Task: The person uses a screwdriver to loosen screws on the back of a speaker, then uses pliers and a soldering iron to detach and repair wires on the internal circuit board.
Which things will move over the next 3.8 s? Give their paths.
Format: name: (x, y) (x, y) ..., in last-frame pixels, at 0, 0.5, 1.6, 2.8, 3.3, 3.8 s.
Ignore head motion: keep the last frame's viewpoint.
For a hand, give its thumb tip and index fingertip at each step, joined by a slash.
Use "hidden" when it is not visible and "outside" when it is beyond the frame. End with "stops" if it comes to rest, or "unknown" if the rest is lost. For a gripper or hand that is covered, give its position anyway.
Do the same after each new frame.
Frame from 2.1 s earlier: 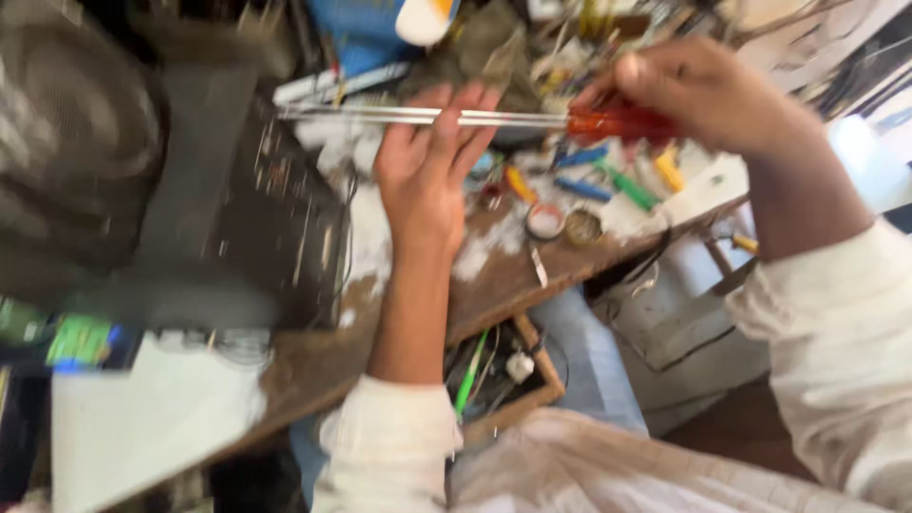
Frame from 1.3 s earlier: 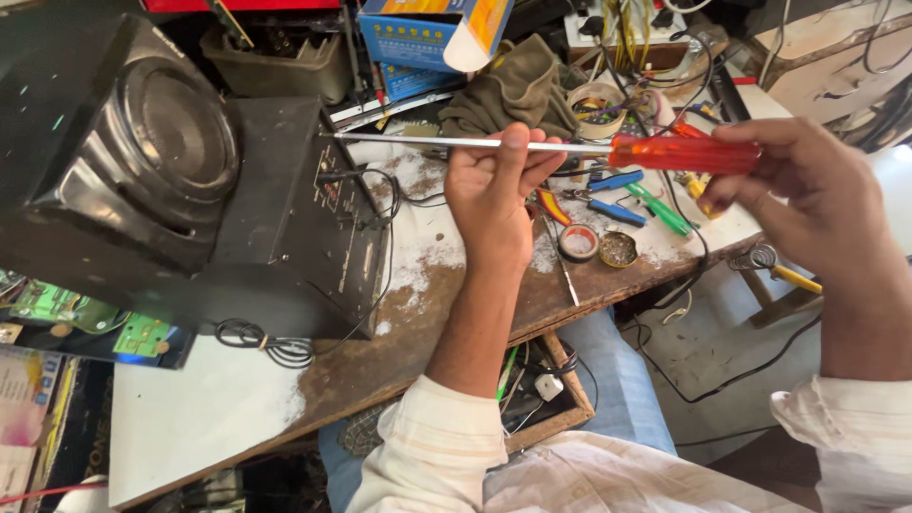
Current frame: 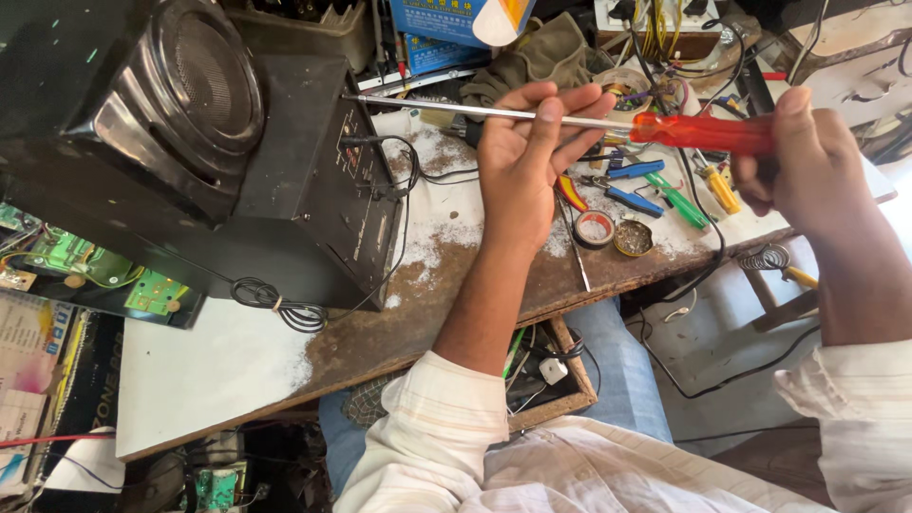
long red-handled screwdriver: (577, 121) (569, 123) (560, 102) (564, 92) (569, 94) (549, 103)
left hand: (549, 103)/(551, 92) (538, 108)/(539, 89) (530, 98)/(539, 83) (519, 94)/(539, 85) (503, 105)/(533, 85) (529, 142)/(529, 138)
right hand: (754, 129)/(748, 110) (750, 145)/(751, 107) (704, 134)/(690, 93) (722, 111)/(688, 74) (700, 121)/(683, 83) (675, 125)/(671, 84)

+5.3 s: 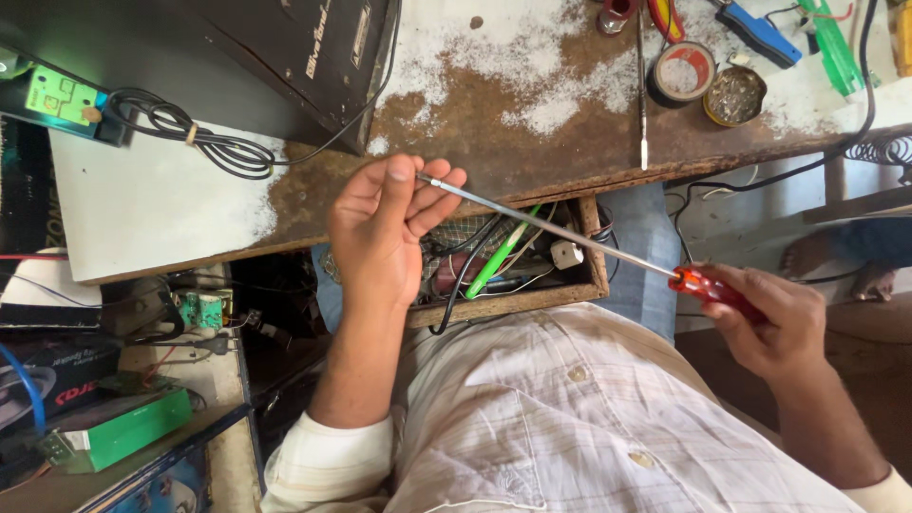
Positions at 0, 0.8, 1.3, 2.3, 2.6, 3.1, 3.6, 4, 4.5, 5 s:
long red-handled screwdriver: (598, 247) (567, 197) (575, 187) (578, 184) (569, 185) (565, 179) stops
left hand: (396, 167)/(417, 165) (407, 135)/(419, 113) (425, 146)/(427, 121) (553, 158)/(557, 158) (541, 157)/(548, 155) (533, 163)/(534, 161) (519, 156)/(519, 139) (516, 155)/(517, 134) (518, 157)/(513, 133) (521, 156)/(509, 130)
right hand: (702, 298)/(708, 265) (670, 249)/(672, 230) (678, 222)/(679, 207) (766, 257)/(745, 252) (736, 262)/(717, 226) (744, 260)/(737, 246) (762, 249)/(723, 254) (739, 240)/(707, 241) (737, 234)/(696, 234) (754, 213)/(696, 247)

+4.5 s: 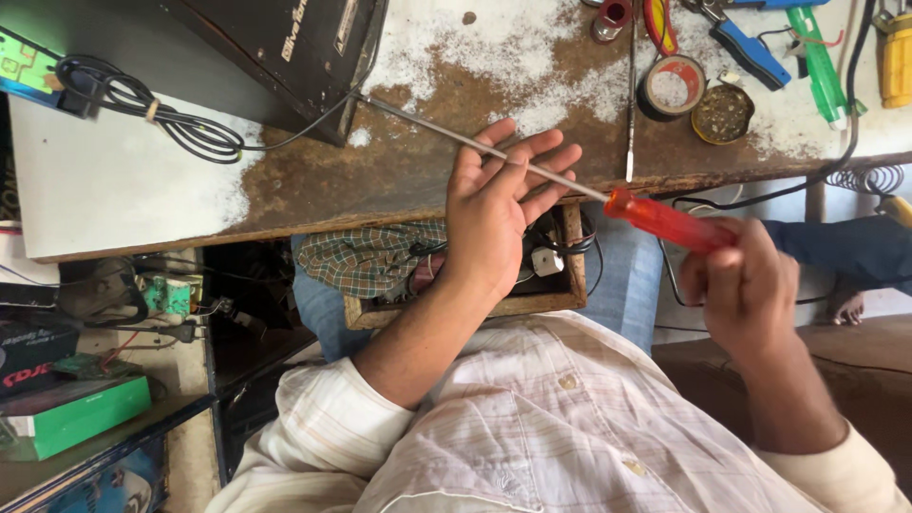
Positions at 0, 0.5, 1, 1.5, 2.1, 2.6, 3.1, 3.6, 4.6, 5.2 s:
long red-handled screwdriver: (556, 178) (560, 178) (557, 170) (564, 174) (567, 176) (585, 186) (572, 191) (578, 189) (574, 189) (686, 152)
left hand: (520, 152)/(517, 128) (524, 152)/(513, 124) (522, 153)/(507, 122) (525, 158)/(510, 124) (525, 162)/(514, 131) (609, 117)/(619, 105) unknown
right hand: (734, 244)/(692, 242) (751, 224)/(691, 255) (767, 235)/(711, 245) (723, 255)/(718, 218) (689, 253)/(666, 207) (666, 247)/(653, 195) (667, 256)/(642, 210) (669, 253)/(642, 210) (648, 263)/(635, 203) (769, 252)/(809, 222)

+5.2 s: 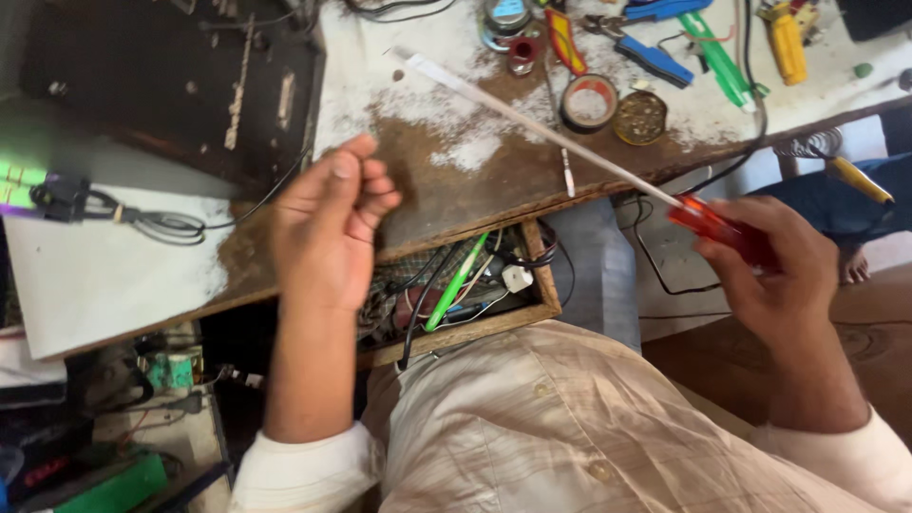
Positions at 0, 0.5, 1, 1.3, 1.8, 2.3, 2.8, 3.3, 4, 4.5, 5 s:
long red-handled screwdriver: (598, 161) (562, 211) (529, 182) (510, 138) (507, 133) (522, 135) (515, 130) (519, 115) (531, 91) (537, 89) (529, 98)
left hand: (352, 160)/(368, 143) (360, 128)/(385, 137) (362, 113)/(378, 91) (376, 101)/(368, 78) (414, 110)/(410, 83) (478, 103)/(476, 110) (467, 102)/(455, 96) (456, 91)/(451, 83) (412, 76)/(406, 63) (408, 74)/(390, 56) (408, 76)/(378, 59)
right hand: (695, 238)/(719, 206) (671, 261)/(682, 240) (634, 238)/(640, 211) (608, 187)/(613, 155) (611, 161)/(601, 147) (683, 176)/(674, 160) (703, 158)/(666, 195) (696, 143)/(673, 163) (708, 78)/(678, 104) (738, 65)/(696, 123) (743, 73)/(703, 131)

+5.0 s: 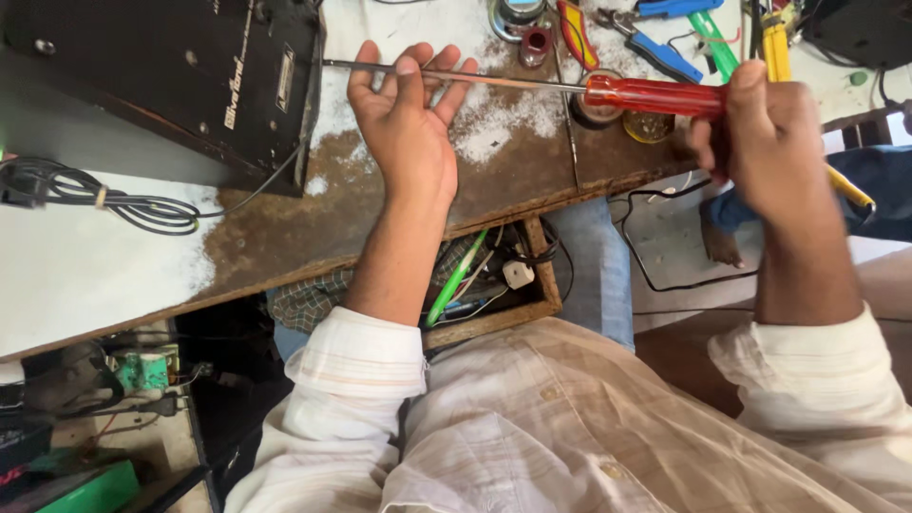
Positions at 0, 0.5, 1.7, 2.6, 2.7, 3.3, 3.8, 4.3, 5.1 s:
long red-handled screwdriver: (530, 84) (517, 81) (521, 73) (524, 81) (524, 72) (524, 79) (515, 73) (482, 82) outside
left hand: (405, 59)/(372, 40) (404, 56)/(359, 35) (401, 56)/(346, 40) (398, 56)/(341, 37) (399, 55)/(343, 35) (398, 56)/(339, 38) (394, 57)/(334, 44) (382, 70)/(328, 57) (447, 161)/(449, 107)
right hand: (747, 63)/(703, 122) (729, 83)/(695, 124) (736, 66)/(696, 105) (730, 81)/(696, 145) (729, 77)/(690, 143) (733, 81)/(685, 120) (742, 74)/(700, 107) (654, 99)/(644, 78) (746, 8)/outside

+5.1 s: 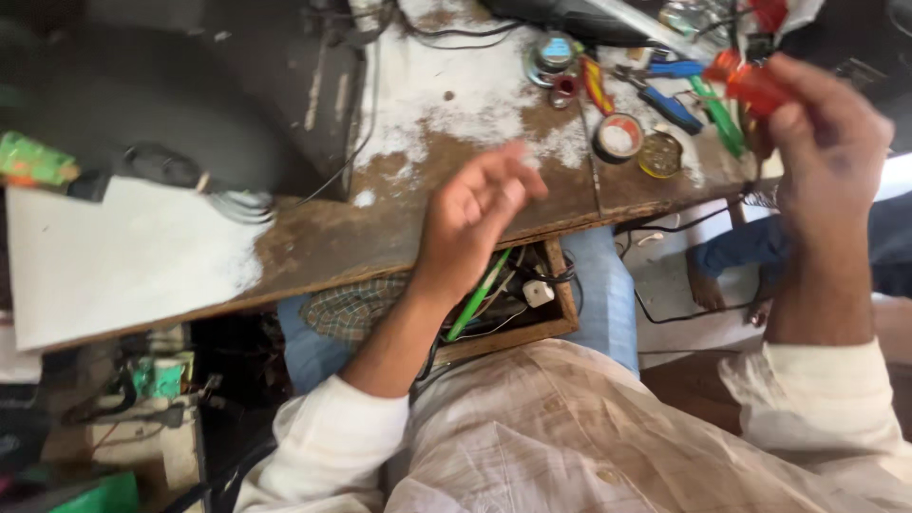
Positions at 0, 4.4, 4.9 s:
left hand: (520, 189)/(526, 145) (316, 420)/(311, 390) (407, 397)/(405, 383)

